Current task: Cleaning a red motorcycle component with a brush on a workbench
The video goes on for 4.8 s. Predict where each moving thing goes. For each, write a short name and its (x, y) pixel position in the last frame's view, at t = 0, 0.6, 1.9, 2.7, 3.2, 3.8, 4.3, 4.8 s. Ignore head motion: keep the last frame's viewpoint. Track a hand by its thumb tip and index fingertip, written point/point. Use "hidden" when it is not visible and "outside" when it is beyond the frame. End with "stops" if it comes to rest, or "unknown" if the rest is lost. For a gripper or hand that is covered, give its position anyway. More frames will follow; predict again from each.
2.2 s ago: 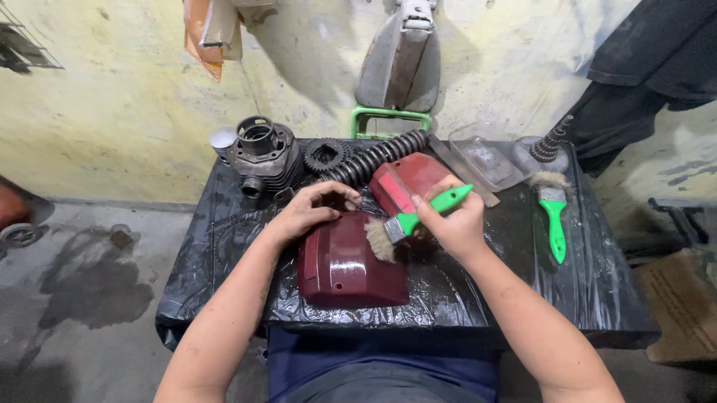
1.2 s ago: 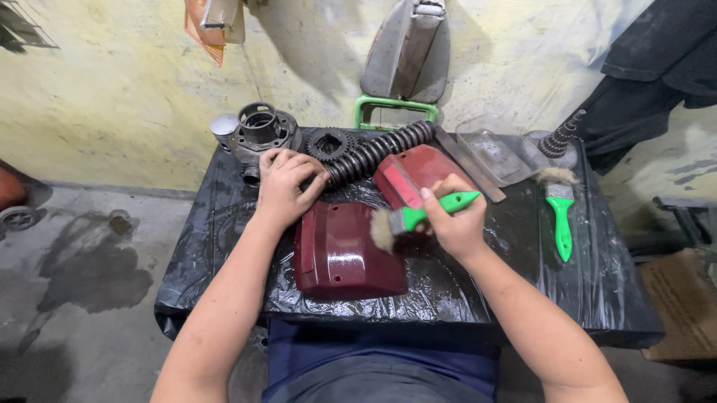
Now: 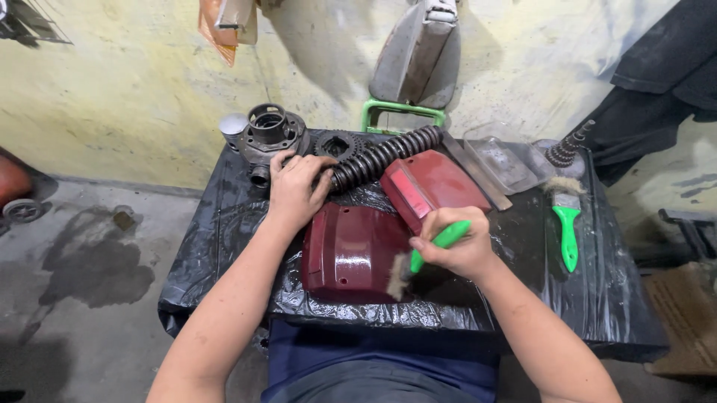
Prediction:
green-handled paintbrush: (423, 253) (428, 253) (379, 257) (383, 253) (381, 230) (427, 225) (417, 215) (407, 214)
right hand: (408, 238)/(428, 247) (407, 234)/(432, 241) (386, 268)/(382, 257) (387, 260)/(385, 247) (383, 240)/(383, 228) (425, 224)/(431, 221) (423, 208)/(428, 166) (417, 210)/(419, 202)

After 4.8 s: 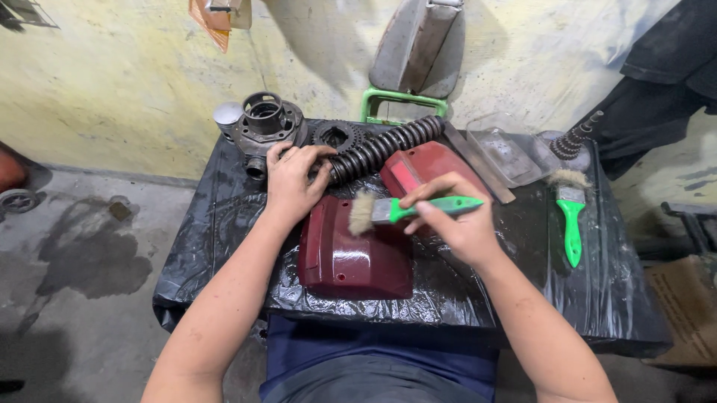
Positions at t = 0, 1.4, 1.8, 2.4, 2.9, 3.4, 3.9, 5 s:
green-handled paintbrush: (408, 209) (427, 263) (421, 245) (395, 250) (381, 292) (405, 244) (401, 204) (370, 194)
right hand: (418, 206)/(420, 197) (413, 243)/(434, 258) (419, 217)/(426, 228) (410, 227)/(415, 235) (384, 276)/(388, 278) (431, 207)/(428, 223) (417, 198)/(414, 193) (366, 200)/(367, 187)

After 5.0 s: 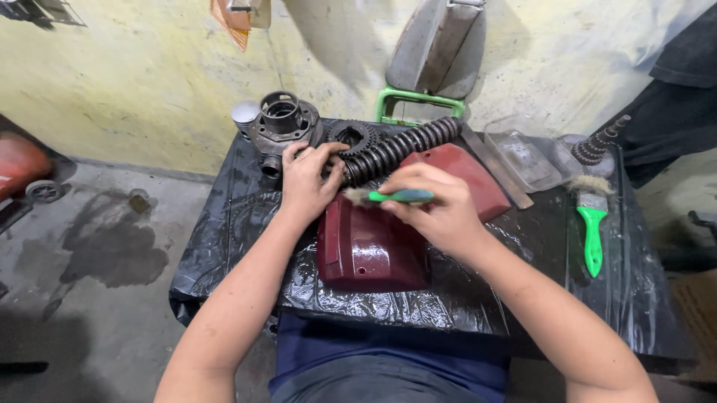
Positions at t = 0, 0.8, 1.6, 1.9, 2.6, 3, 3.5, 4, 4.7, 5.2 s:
green-handled paintbrush: (384, 196) (390, 181) (401, 232) (393, 185) (383, 195) (385, 271) (397, 220) (399, 296) (417, 292) (359, 302)
right hand: (380, 202)/(381, 189) (396, 179)/(390, 172) (406, 232)/(396, 228) (398, 183)/(395, 180) (382, 202)/(380, 193) (377, 277)/(372, 269) (399, 228)/(393, 222) (397, 307)/(392, 304) (414, 300)/(429, 297) (355, 321)/(368, 304)

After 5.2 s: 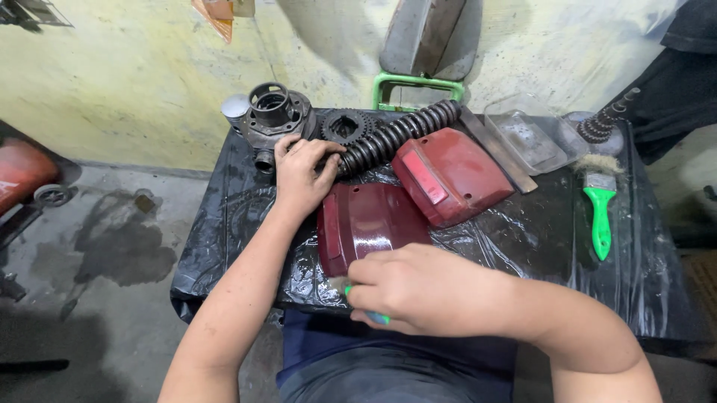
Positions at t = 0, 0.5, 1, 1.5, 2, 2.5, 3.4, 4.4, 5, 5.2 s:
green-handled paintbrush: (356, 297) (353, 323) (382, 297) (398, 286) (418, 283) (431, 228) (428, 228) (437, 256) (410, 188) (431, 221)
right hand: (352, 317)/(365, 299) (356, 327)/(364, 328) (382, 307)/(399, 315) (396, 302)/(407, 292) (425, 300)/(405, 295) (425, 238)/(429, 225) (410, 216)/(430, 214) (405, 264)/(432, 246) (391, 172)/(416, 179) (408, 202)/(437, 215)

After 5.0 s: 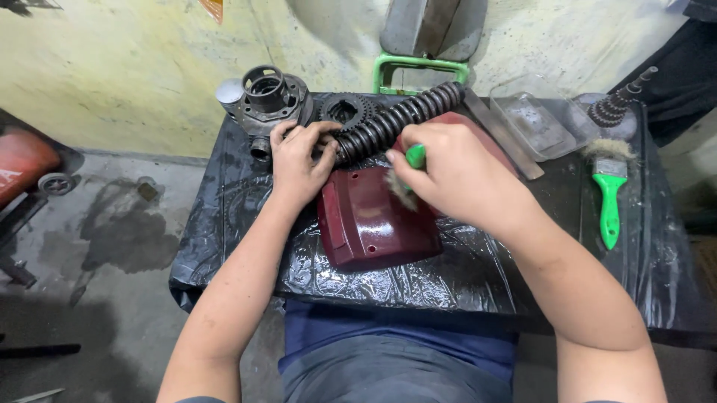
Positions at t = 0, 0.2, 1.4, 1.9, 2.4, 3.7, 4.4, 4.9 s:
green-handled paintbrush: (409, 176) (431, 210) (405, 173) (401, 140) (350, 190) (379, 147) (402, 150) (399, 167)
right hand: (389, 159)/(415, 167) (408, 191)/(438, 203) (395, 168)/(401, 165) (401, 144)/(404, 137) (353, 195)/(350, 185) (379, 145)/(382, 145) (395, 127)/(410, 143) (389, 147)/(405, 163)

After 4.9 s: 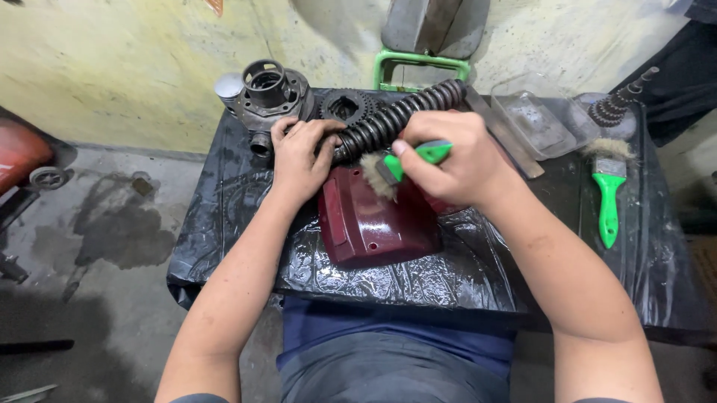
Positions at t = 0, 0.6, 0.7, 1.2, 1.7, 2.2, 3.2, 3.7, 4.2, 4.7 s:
green-handled paintbrush: (402, 163) (386, 156) (379, 164) (377, 152) (378, 156) (335, 177) (332, 207) (346, 225) (353, 195) (377, 163)
left hand: (335, 138)/(346, 128) (334, 137)/(345, 128) (333, 137)/(345, 128) (319, 138)/(345, 128) (318, 149)/(346, 124) (283, 126)/(306, 110) (297, 128)/(315, 118) (323, 149)/(349, 143) (320, 146)/(345, 143) (323, 145)/(343, 145)
right hand: (392, 143)/(408, 160) (387, 133)/(395, 153) (378, 140)/(387, 160) (383, 131)/(385, 147) (378, 138)/(383, 151) (342, 190)/(343, 181) (335, 219)/(332, 207) (347, 224)/(347, 217) (358, 197)/(356, 194) (386, 153)/(379, 147)

